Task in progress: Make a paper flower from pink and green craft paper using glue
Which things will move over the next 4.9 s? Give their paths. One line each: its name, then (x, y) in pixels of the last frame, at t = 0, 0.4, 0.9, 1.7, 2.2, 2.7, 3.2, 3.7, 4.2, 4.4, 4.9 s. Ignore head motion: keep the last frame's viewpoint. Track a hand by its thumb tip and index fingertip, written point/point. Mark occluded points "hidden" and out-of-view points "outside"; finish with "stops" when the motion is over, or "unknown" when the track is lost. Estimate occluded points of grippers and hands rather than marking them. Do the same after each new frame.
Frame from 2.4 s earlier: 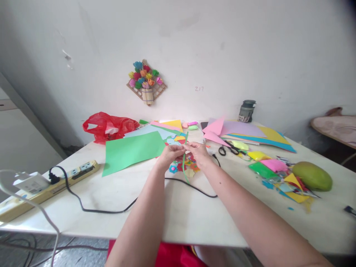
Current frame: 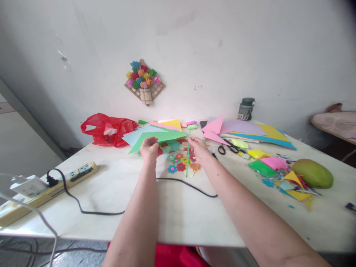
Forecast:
thin green paper strip: (189, 154) (189, 152) (191, 161) (184, 161) (183, 160) (183, 155) (179, 150) (180, 149) (182, 149) (183, 148) (181, 145)
left hand: (157, 144)/(155, 138) (158, 146)/(157, 139) (157, 147)/(158, 140) (174, 142)/(176, 147) (172, 142)/(170, 144) (174, 144)/(171, 143) (175, 147)/(175, 144) (174, 150)/(175, 147) stops
right hand: (187, 139)/(187, 139) (190, 137)/(190, 138) (186, 142)/(187, 142) (181, 144)/(183, 143) (181, 144)/(181, 144) (187, 138)/(186, 139) (186, 133)/(187, 134) (185, 133)/(186, 135) (186, 134)/(187, 135) (186, 134)/(187, 134) (183, 133)/(185, 132)

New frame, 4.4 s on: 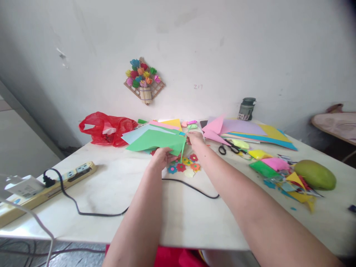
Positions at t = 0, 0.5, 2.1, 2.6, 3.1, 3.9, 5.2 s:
right hand: (186, 134)/(187, 134) (184, 132)/(185, 132) (181, 141)/(182, 149) (181, 144)/(183, 147) (181, 142)/(184, 145) stops

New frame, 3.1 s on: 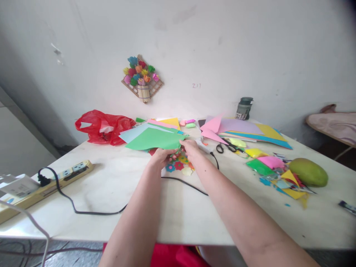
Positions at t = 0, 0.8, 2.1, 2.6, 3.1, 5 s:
green paper sheet: (155, 139) (155, 139) (155, 139) (155, 139) (155, 139) (142, 147)
right hand: (179, 141)/(182, 144) (181, 139)/(183, 144) (179, 139)/(181, 143) (180, 139)/(181, 144) (180, 140)/(183, 144) (168, 145)/(171, 143)

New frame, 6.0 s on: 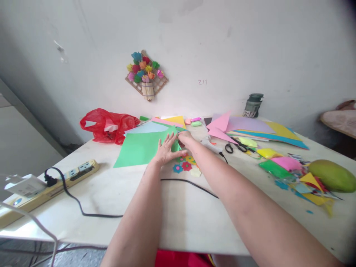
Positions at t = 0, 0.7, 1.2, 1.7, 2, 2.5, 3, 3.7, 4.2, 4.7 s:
left hand: (182, 151)/(177, 135) (172, 143)/(174, 139) (176, 144)/(176, 141) (171, 141)/(171, 138) stops

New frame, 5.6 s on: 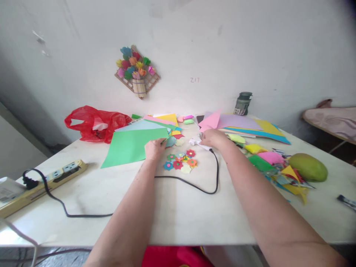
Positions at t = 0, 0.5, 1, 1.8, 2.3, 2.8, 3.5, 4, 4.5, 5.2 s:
white hot glue gun: (199, 142) (195, 135) (192, 127) (179, 128) (182, 126) (194, 126) (203, 127) (204, 131) (204, 134) (203, 139)
pink paper cone: (207, 129) (207, 129) (207, 129) (207, 130) (208, 126) (215, 123) (220, 124) (220, 128) (223, 126) (208, 126)
left hand: (166, 141)/(165, 140) (173, 146)/(169, 145) (186, 132)/(185, 137) (181, 126)/(184, 131) (185, 129)/(187, 134) (197, 134)/(191, 141) (201, 135)/(194, 134) (200, 139)/(195, 138) unknown
right hand: (202, 144)/(204, 141) (202, 142)/(201, 134) (192, 134)/(194, 126) (207, 137)/(207, 128) (211, 135)/(209, 130) (216, 133)/(217, 128) (220, 138)/(221, 135) (222, 143)/(223, 137) (227, 139)/(228, 135) (202, 134)/(202, 133)

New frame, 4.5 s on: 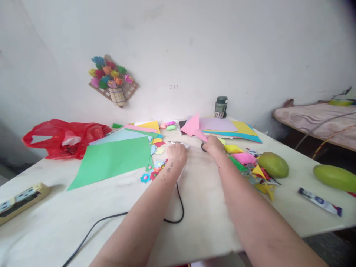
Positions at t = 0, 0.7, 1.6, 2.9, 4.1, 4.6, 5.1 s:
pink paper cone: (197, 133) (179, 135) (161, 150) (157, 151) (166, 140) (170, 138) (170, 138)
bunch of small paper flowers: (154, 171) (163, 170) (160, 173) (162, 174) (165, 173) (166, 171) (161, 170)
right hand: (206, 144)/(207, 140) (180, 142)/(181, 140) (167, 160)/(166, 158) (164, 158)/(163, 156) (169, 148)/(169, 147) (172, 147)/(172, 145) (172, 146)/(172, 144)

